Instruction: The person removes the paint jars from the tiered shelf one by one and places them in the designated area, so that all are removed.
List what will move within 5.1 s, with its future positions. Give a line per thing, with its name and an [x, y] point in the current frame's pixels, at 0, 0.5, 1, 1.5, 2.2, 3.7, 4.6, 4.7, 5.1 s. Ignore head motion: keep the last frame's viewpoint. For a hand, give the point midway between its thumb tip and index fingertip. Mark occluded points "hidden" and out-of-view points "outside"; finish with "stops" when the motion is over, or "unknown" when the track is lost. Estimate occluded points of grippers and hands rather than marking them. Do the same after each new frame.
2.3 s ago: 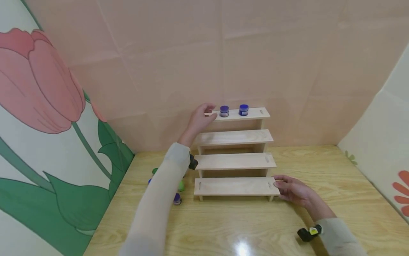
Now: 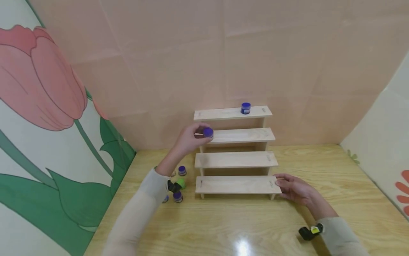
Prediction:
purple-lidded paint jar: hidden [199, 148] [186, 165] [182, 183] [174, 199] [176, 211] stops

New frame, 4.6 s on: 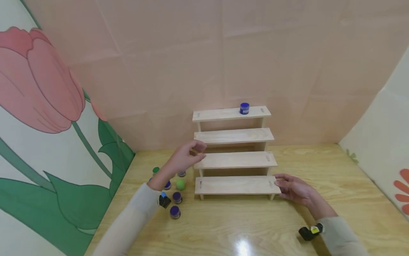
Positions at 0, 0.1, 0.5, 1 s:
left hand: [213, 152] [216, 147] [225, 131] [239, 116]

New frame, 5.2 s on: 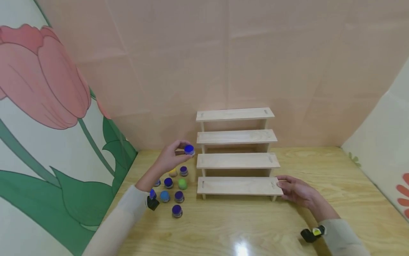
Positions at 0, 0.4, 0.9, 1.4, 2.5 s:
blue-lidded paint jar: [189, 151] [179, 166] [165, 184] [160, 201] [161, 210]
left hand: [199, 150] [187, 165] [174, 183] [169, 200] [170, 210]

